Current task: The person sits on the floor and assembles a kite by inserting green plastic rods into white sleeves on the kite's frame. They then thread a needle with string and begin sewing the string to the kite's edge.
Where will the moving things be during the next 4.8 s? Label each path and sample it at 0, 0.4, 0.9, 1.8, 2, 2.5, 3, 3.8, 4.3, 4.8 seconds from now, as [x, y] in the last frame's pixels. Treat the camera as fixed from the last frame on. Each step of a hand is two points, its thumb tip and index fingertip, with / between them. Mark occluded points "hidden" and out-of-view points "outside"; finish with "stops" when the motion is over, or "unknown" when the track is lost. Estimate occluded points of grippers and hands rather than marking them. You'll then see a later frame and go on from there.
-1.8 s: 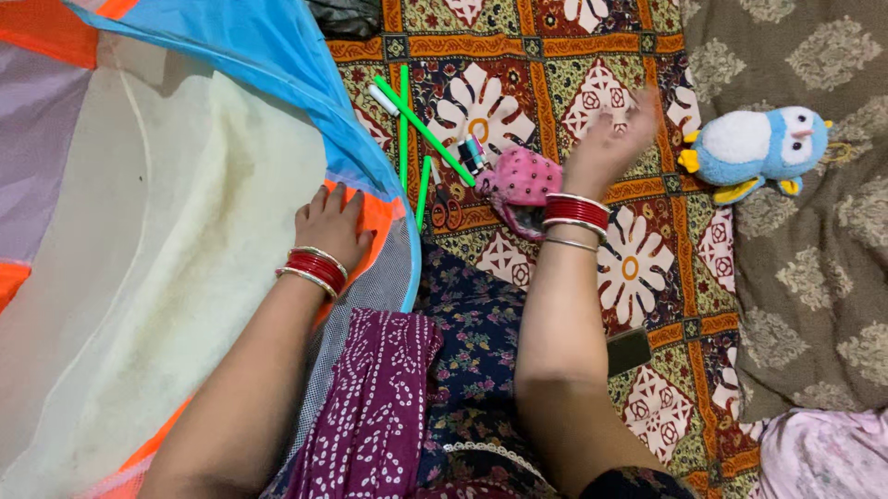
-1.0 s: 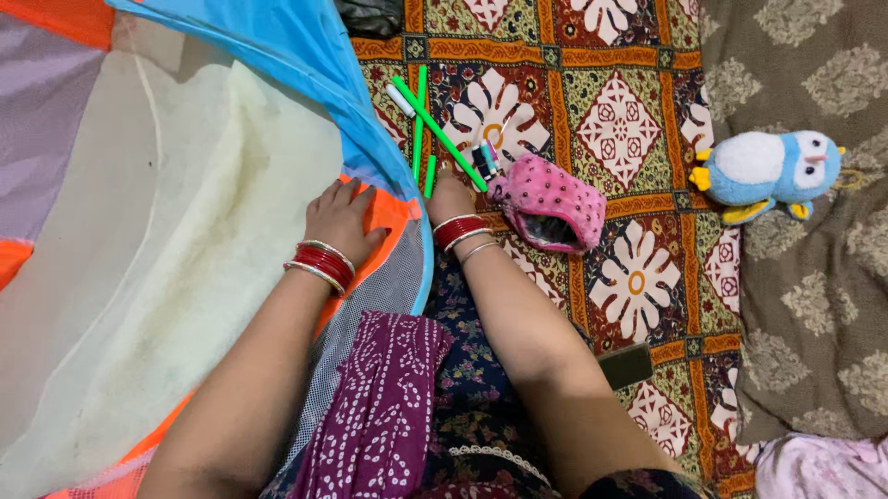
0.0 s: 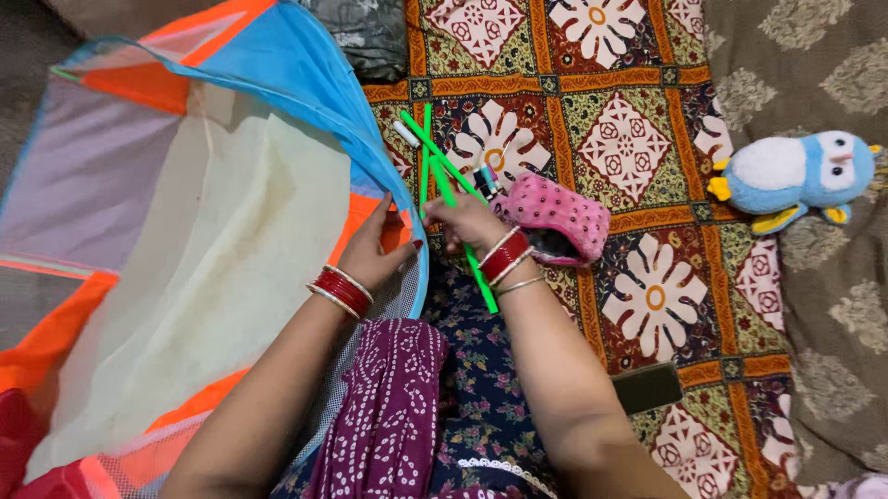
multicolored fabric kite with blue rim: [215, 249] [209, 252] [213, 261] [223, 256] [231, 259] [250, 256] [248, 270] [260, 271] [333, 271] [312, 242]
green plastic rod: [463, 236] [445, 233] [451, 219] [470, 163] [524, 177] [522, 197] [478, 188] [462, 195] [544, 161] [546, 198]
left hand: [416, 248]/[387, 191] [400, 213]/[404, 195] [387, 231]/[407, 197] [455, 271]/[421, 220] [456, 265]/[431, 226] [498, 281]/[471, 228] [495, 275]/[497, 239] [258, 318]/[247, 320] [284, 239]/[282, 234] [503, 219]/[475, 167]
right hand: [431, 204]/[428, 211] [410, 214]/[395, 197] [416, 219]/[419, 206] [462, 180]/[462, 190] [536, 144]/[524, 172] [505, 175]/[513, 196] [456, 206]/[462, 199] [452, 190]/[443, 164] [498, 174]/[497, 168] [517, 177]/[510, 167]

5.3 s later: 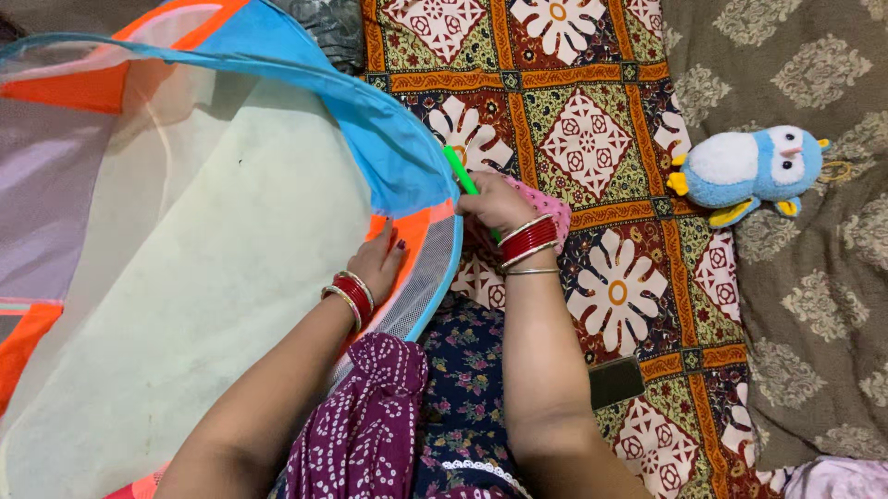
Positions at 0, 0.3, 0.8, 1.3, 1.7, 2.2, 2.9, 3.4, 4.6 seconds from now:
multicolored fabric kite with blue rim: [215, 243] [196, 255] [199, 266] [218, 264] [220, 267] [220, 273] [220, 276] [219, 267] [215, 263]
green plastic rod: [472, 191] [469, 195] [470, 197] [537, 171] [485, 185] [448, 193] [480, 182] [458, 196] [480, 154]
left hand: [407, 247]/[388, 221] [420, 233]/[433, 202] [447, 220]/[445, 205] [457, 236]/[441, 200] [455, 238]/[444, 203] [455, 238]/[443, 208] [453, 239]/[436, 217] [455, 239]/[440, 218] [434, 221]/[429, 224]
right hand: [456, 205]/[445, 189] [451, 212]/[442, 195] [452, 210]/[448, 202] [547, 144]/[532, 172] [474, 168]/[483, 185] [429, 194]/[445, 194] [470, 161]/[479, 185] [454, 220]/[462, 215] [469, 165]/[473, 174]

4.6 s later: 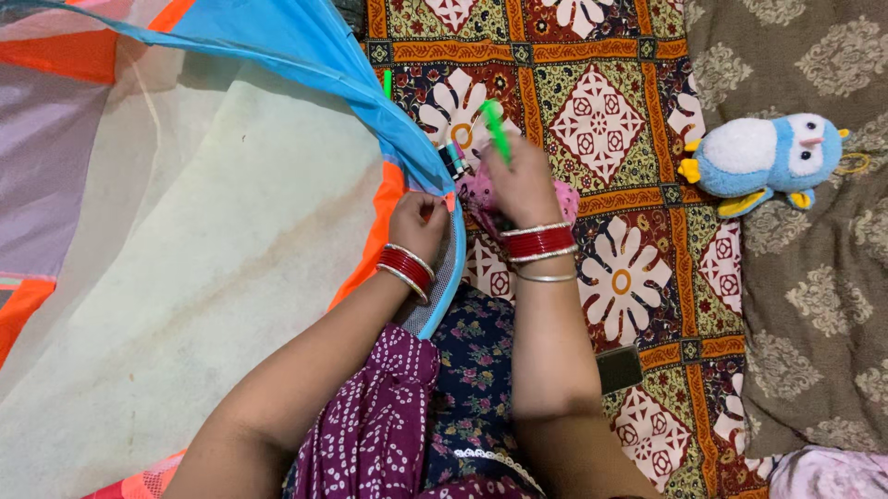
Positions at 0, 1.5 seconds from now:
green plastic rod: [499, 139] [519, 160]
right hand: [486, 150]/[489, 159] [517, 131]/[516, 159]

